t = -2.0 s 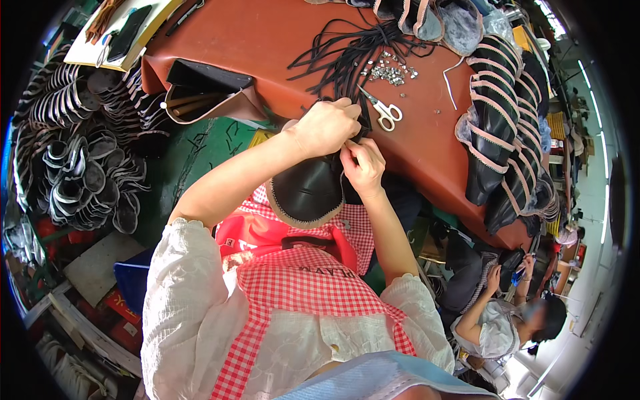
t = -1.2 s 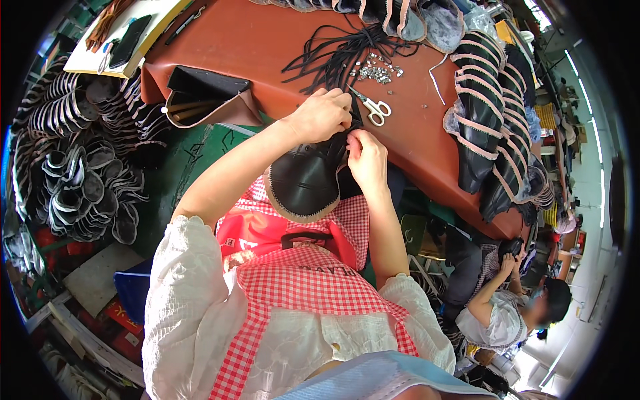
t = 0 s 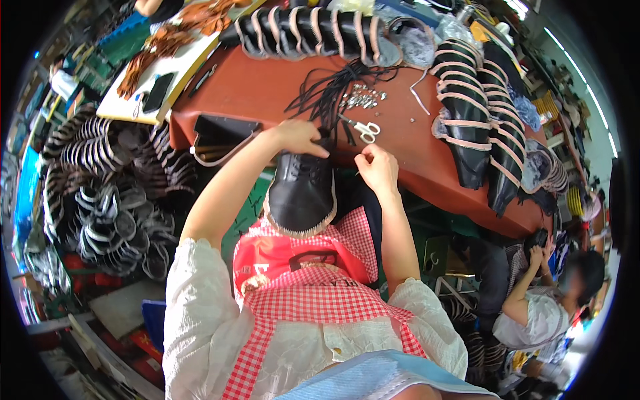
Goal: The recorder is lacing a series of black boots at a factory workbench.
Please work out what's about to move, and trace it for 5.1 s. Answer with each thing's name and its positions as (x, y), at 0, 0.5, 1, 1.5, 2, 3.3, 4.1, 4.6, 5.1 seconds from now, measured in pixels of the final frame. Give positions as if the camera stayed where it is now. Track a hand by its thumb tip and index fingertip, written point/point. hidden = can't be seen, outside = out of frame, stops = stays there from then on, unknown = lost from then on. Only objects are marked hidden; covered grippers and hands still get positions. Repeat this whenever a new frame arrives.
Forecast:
black boot upper with pink trim: (303, 184) (308, 183) (310, 188) (308, 193) (307, 193) (304, 79) (298, 82) (279, 94) (284, 100)
white-handled scissors: (362, 129) (354, 129) (360, 135) (324, 172) (318, 171) (325, 178) (334, 165) (347, 117) (347, 117)
black shoelace: (305, 168) (295, 167) (299, 173) (291, 177) (290, 176) (291, 117) (287, 124) (260, 128) (257, 129)
left hand: (325, 157)/(309, 147) (298, 146)/(292, 151) (291, 155)/(288, 160) (287, 158)/(288, 162) (287, 158)/(287, 163) (305, 138)/(302, 119) (304, 143)/(296, 120) (272, 147)/(263, 125) (259, 149)/(257, 131)
right hand: (360, 156)/(364, 157) (362, 141)/(364, 129) (362, 147)/(363, 140) (331, 189)/(329, 171) (325, 185)/(319, 172) (321, 202)/(326, 188) (326, 185)/(330, 173) (359, 130)/(361, 128) (372, 116)/(375, 113)

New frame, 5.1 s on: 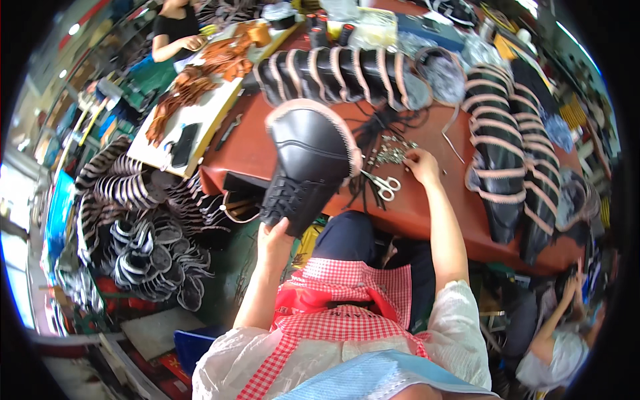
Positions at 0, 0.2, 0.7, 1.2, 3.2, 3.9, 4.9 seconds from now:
black boot upper with pink trim: (308, 165) (324, 178) (358, 227) (361, 251) (319, 137) (320, 144) (322, 146)
black shoelace: (283, 197) (296, 196) (340, 223) (349, 230) (308, 176) (331, 192) (332, 194)
left hand: (285, 221)/(284, 198) (268, 209)/(278, 196) (319, 212)/(320, 210) (345, 233)/(329, 232) (316, 201)/(315, 182) (341, 219)/(327, 199) (342, 222)/(329, 199)
right hand: (404, 161)/(407, 158) (408, 158)/(411, 157) (377, 194)/(370, 186) (355, 222)/(356, 216) (396, 176)/(386, 175) (356, 216)/(355, 212) (353, 217)/(353, 214)

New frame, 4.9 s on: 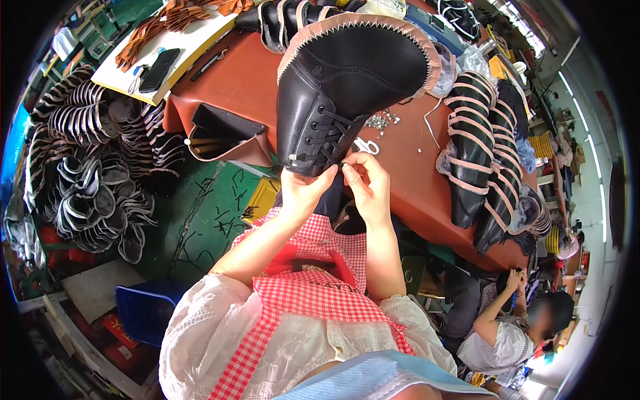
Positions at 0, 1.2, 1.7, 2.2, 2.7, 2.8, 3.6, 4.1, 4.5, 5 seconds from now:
black boot upper with pink trim: (340, 88) (400, 116) (409, 60) (412, 69) stops
black boot upper with pink trim: (446, 70) (446, 70) (446, 70) (436, 67) (439, 55) (449, 51) (454, 137) (347, 150) (304, 210) (310, 216)
black shoelace: hidden hidden hidden hidden (322, 88) (320, 88) (317, 98) (307, 101) (318, 115) (322, 143)
left hand: (334, 170)/(325, 145) (358, 136)/(364, 125) (326, 101)/(323, 90) (319, 104)/(317, 94) (315, 104)/(314, 97) (314, 104)/(314, 98) (310, 108)/(305, 107) (295, 99)/(301, 108) (316, 131)/(316, 136) (331, 147)/(327, 145)
right hand: (344, 168)/(344, 165) (422, 128)/(420, 115) (413, 67)/(415, 68) (441, 80)/(449, 83) (445, 63)/(449, 68) (462, 62)/(465, 67) (486, 129)/(487, 119) (353, 205)/(338, 190) (297, 239)/(283, 226) (304, 248)/(295, 231)

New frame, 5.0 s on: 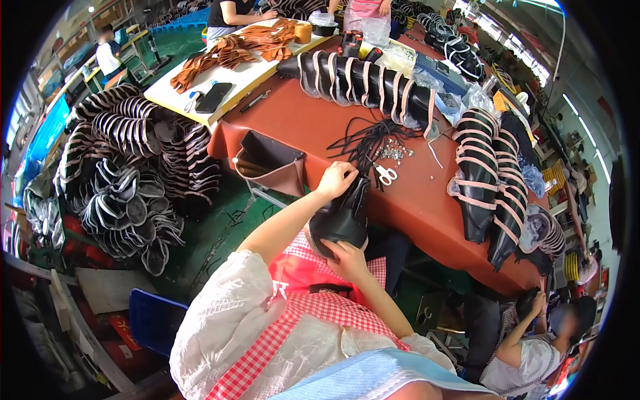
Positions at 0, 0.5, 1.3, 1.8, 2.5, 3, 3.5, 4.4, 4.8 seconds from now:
black shoelace: (349, 170) (357, 189) (369, 195) (368, 199) (346, 223) (355, 216) (354, 221) (296, 188) (330, 199)
left hand: (356, 173)/(353, 173) (357, 179)/(351, 187) (367, 194)/(366, 203) (367, 199)/(370, 202) (342, 214)/(344, 210) (349, 216)/(350, 212) (349, 218)/(350, 214) (257, 178)/(256, 173) (325, 199)/(328, 190)
right hand: (330, 259)/(324, 241) (374, 218)/(374, 215) (364, 204)/(366, 191) (369, 205)/(366, 197) (360, 215)/(361, 211) (361, 220)/(365, 216) (358, 221)/(362, 218) (346, 202)/(349, 214) (336, 203)/(337, 206)

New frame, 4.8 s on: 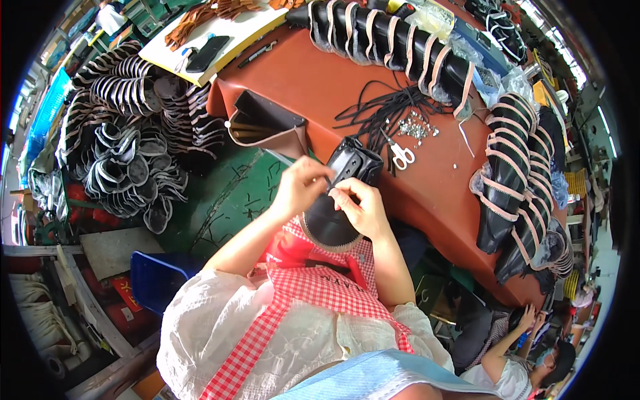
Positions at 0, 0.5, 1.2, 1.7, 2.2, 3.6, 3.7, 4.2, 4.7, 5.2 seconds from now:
black shoelace: (329, 184) (320, 193) (330, 203) (330, 200) (337, 189) (367, 162) (367, 159) (365, 152) (375, 165) (355, 192)
left hand: (324, 181)/(329, 170) (303, 153)/(307, 149) (333, 186)/(334, 180) (333, 188)/(337, 175) (324, 191)/(337, 183) (364, 151)/(372, 152) (366, 151)/(371, 152) (367, 157)/(364, 147) (370, 178)/(372, 167) (287, 145)/(296, 148)
right hand: (333, 193)/(335, 195) (342, 224)/(344, 220) (343, 192)/(344, 194) (343, 190)/(342, 193) (335, 209)/(337, 210) (383, 143)/(380, 140) (375, 147)/(375, 145) (372, 140)/(369, 133) (428, 125)/(423, 114) (441, 224)/(440, 221)

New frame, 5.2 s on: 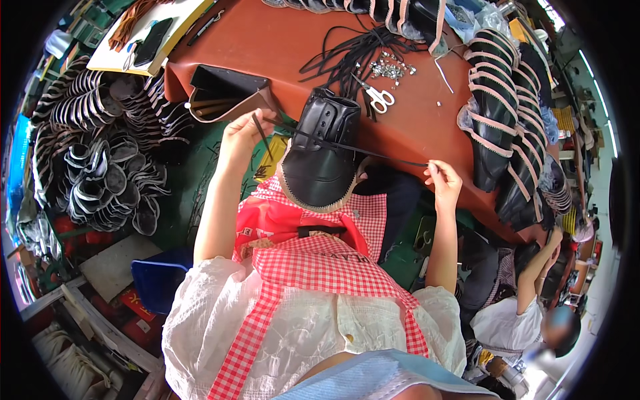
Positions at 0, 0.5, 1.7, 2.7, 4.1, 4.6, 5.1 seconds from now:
black shoelace: (335, 146) (327, 145) (342, 153) (311, 135) (312, 138) (327, 135) (393, 142)
left hand: (251, 112)/(262, 112) (233, 112)/(243, 118) (335, 143)/(335, 137) (179, 113)/(177, 109) (318, 125)/(318, 120) (318, 127)/(318, 122) (379, 140)/(382, 134)
right hand: (433, 166)/(431, 162) (417, 169)/(419, 167) (349, 147)/(353, 143) (351, 142)/(355, 135) (329, 126)/(328, 128) (351, 133)/(352, 136) (405, 146)/(407, 144)

